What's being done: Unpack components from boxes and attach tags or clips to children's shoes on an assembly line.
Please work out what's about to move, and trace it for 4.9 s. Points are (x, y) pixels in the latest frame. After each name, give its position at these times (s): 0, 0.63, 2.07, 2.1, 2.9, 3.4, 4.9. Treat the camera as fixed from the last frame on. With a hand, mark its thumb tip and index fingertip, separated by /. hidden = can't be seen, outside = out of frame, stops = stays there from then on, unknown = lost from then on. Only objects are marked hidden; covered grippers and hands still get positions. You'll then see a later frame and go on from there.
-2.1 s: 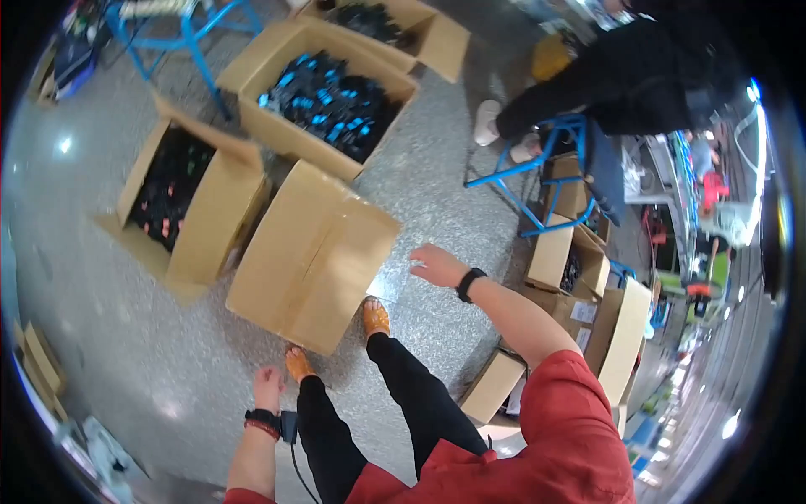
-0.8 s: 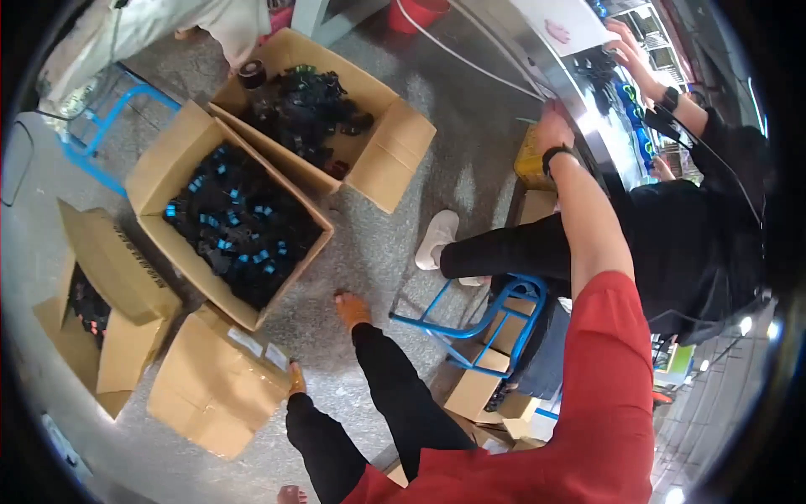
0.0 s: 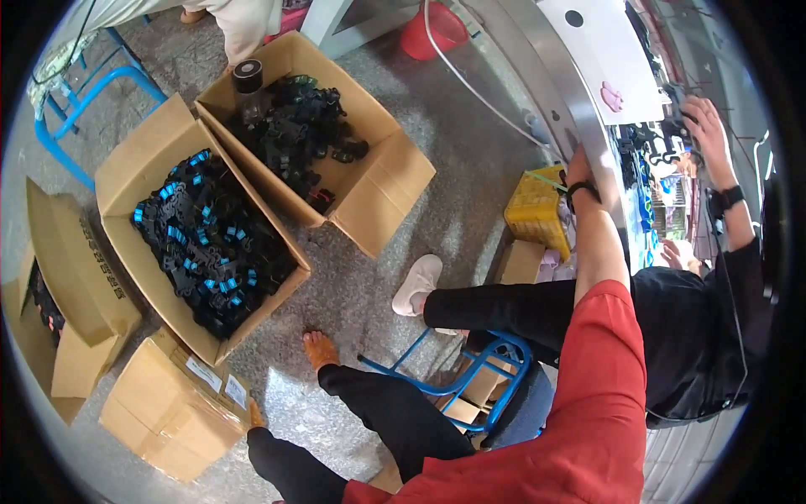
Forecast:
red and yellow scissors: hidden (351, 302) (154, 469) (154, 467) (214, 400) (161, 388) (239, 385)
left hand: (288, 485)/(284, 482) (258, 484)/(251, 470) (184, 453)/(183, 447) (184, 454)/(183, 447) (180, 461)/(179, 458) (192, 426)/(175, 413) (184, 425)/(159, 384)
right hand: (578, 141)/(582, 139) (327, 286)/(330, 277) (161, 481)/(154, 461) (161, 480)/(155, 459) (225, 419)/(218, 392) (187, 410)/(158, 390) (263, 409)/(234, 377)

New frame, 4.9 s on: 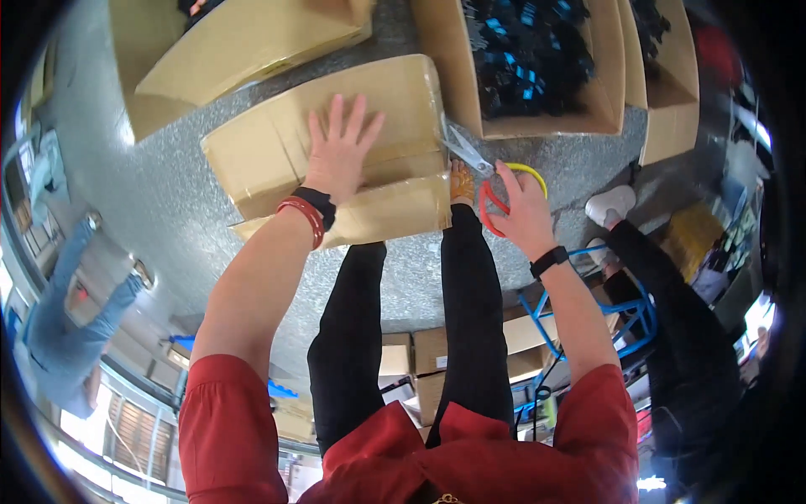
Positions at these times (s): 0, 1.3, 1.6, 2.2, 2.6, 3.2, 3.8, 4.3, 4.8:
cardboard box of pink-labelled hangers: (340, 157) (337, 150) (334, 160) (334, 161) (336, 156) (327, 155) (331, 160) (330, 159) (321, 139)
red and yellow scissors: (491, 174) (477, 143) (483, 156) (295, 241) (263, 233) (251, 239) (274, 230) (258, 221) (256, 220)
left hand: (362, 178)/(378, 114) (320, 168)/(346, 124) (328, 162)/(342, 120) (313, 153)/(338, 114) (326, 144)/(340, 121) (319, 129)/(323, 116) (331, 136)/(330, 118) (331, 136)/(327, 114) (281, 81)/(324, 61)
right hand: (492, 215)/(500, 164) (472, 171)/(486, 131) (476, 194)/(490, 145) (299, 268)/(297, 223) (262, 263)/(269, 222) (249, 262)/(263, 240) (276, 256)/(280, 221) (263, 241)/(263, 211) (263, 232)/(262, 210)

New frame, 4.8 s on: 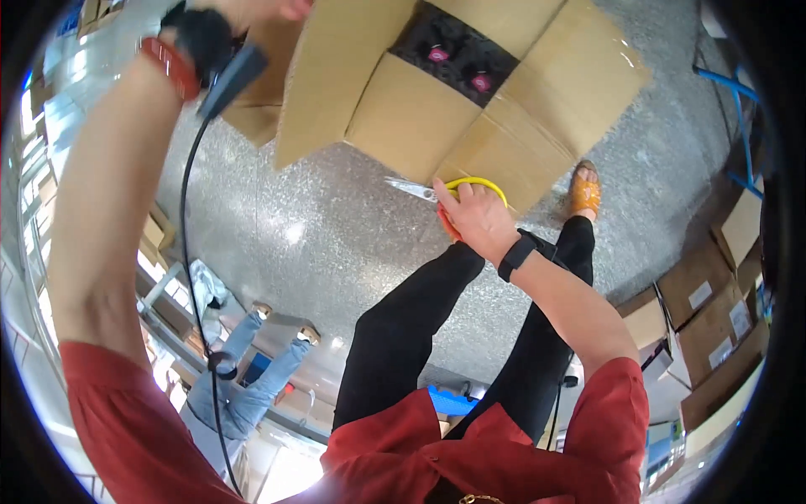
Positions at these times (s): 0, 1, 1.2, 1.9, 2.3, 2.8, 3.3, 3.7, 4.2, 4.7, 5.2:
cardboard box of pink-labelled hangers: (453, 66) (516, 123) (511, 139) (504, 143) (528, 144) (520, 128) (451, 108) (488, 86) (519, 87) (499, 93) (484, 79)
red and yellow scissors: (441, 197) (611, 252) (629, 231) (619, 164) (631, 164) (615, 159) (555, 167) (586, 168) (649, 46) (597, 42) (585, 50)
left hand: outside (351, 106)/(358, 99) (344, 143)/(350, 139) (360, 115)/(318, 107) (429, 103)/(412, 96) (423, 97)/(416, 67) (448, 67)/(408, 66) (583, 18)/outside (572, 31)/outside (527, 55)/(555, 1) outside
right hand: (457, 209)/(441, 181) (616, 258)/(611, 240) (637, 243)/(632, 221) (613, 151)/(627, 148) (630, 146)/(619, 137) (611, 139)/(593, 134) (556, 153)/(551, 150) (589, 151)/(584, 147) (644, 57)/(653, 26) (591, 68)/(607, 33) (575, 79)/(598, 43)

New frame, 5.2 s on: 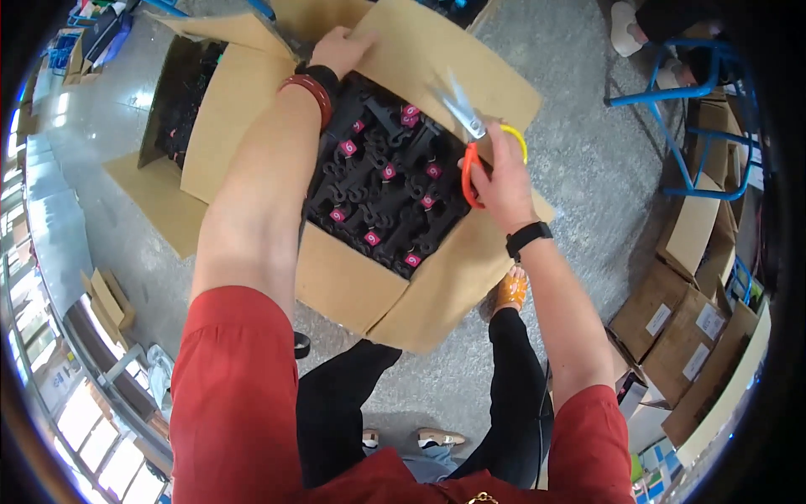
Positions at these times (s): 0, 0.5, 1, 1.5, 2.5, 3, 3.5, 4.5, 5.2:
cardboard box of pink-labelled hangers: (390, 183) (379, 205) (378, 197) (394, 161) (413, 143) (413, 143) (413, 143) hidden hidden
red and yellow scissors: (479, 135) (475, 158) (477, 141) (491, 65) hidden hidden hidden hidden hidden
left hand: (372, 32)/(357, 34) (356, 67)/(347, 78) (359, 106)/(366, 84) (362, 48)/(358, 42) unknown
right hand: (472, 166)/(489, 124) (473, 189)/(482, 147) (474, 169)/(481, 130) (488, 87)/(494, 55) unknown

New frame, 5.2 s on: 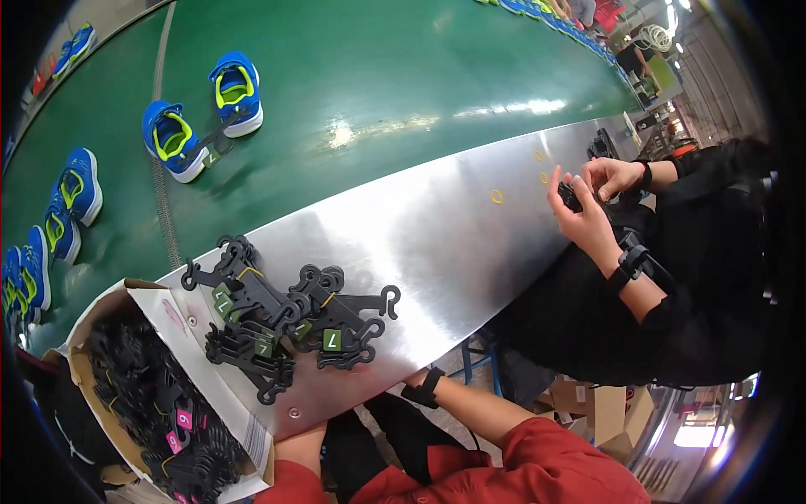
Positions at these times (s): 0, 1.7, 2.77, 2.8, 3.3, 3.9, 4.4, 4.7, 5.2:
bundle of black green-labelled hangers: (343, 319) (343, 319) (421, 226) (419, 229) (412, 231) (414, 236) (438, 231) (433, 231) (425, 230)
yellow rubber band: (496, 197) (496, 197) (496, 197) (496, 197) (496, 197) (496, 197) (496, 197) (496, 197) (478, 204)
yellow rubber band: (544, 179) hidden hidden hidden hidden hidden (533, 186) (533, 183) (534, 154)
left hand: (364, 353)/(361, 340) (286, 336)/(271, 277) (420, 234)/(406, 199) (422, 241)/(405, 201) (413, 245)/(405, 211) (419, 239)/(405, 214) (447, 208)/(449, 199) (475, 204)/(478, 196) (466, 210)/(462, 208)

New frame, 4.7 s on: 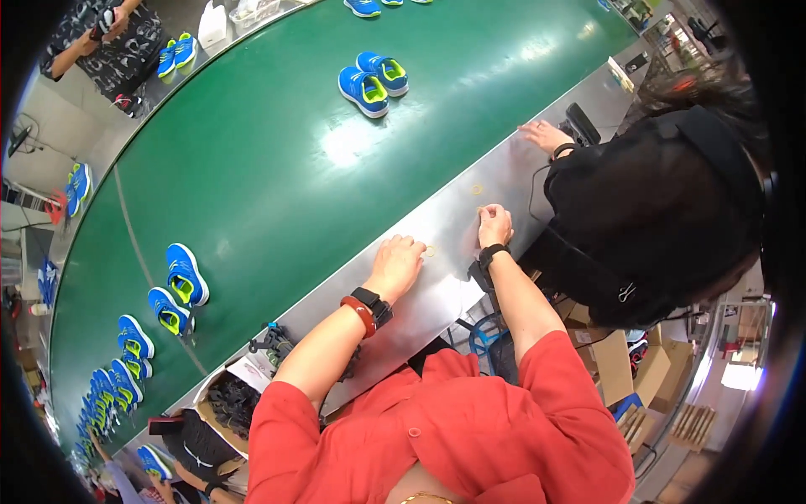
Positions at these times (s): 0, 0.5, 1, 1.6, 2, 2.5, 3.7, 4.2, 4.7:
yellow rubber band: (482, 212) (471, 193) (476, 215) (482, 247) (486, 272) (537, 243) hidden hidden hidden
blue metal chair with dark seat: (495, 346) (495, 346) (495, 346) (495, 346) (495, 346) (495, 346) (516, 341) hidden hidden
left hand: (419, 259)/(421, 251) (422, 253)/(418, 252) (423, 250)/(418, 253) (448, 243)/(446, 235) (483, 265)/(483, 255) (536, 239)/(530, 234) (470, 262)/(457, 227) (497, 259)/(489, 226) (503, 251)/(499, 211)
right hand: (482, 209)/(486, 211) (476, 189)/(479, 189) (471, 196)/(474, 194) (455, 245)/(451, 236) (494, 267)/(490, 263) (540, 245)/(541, 243) (501, 314)/(502, 308) (476, 245)/(473, 239) (502, 226)/(498, 224)

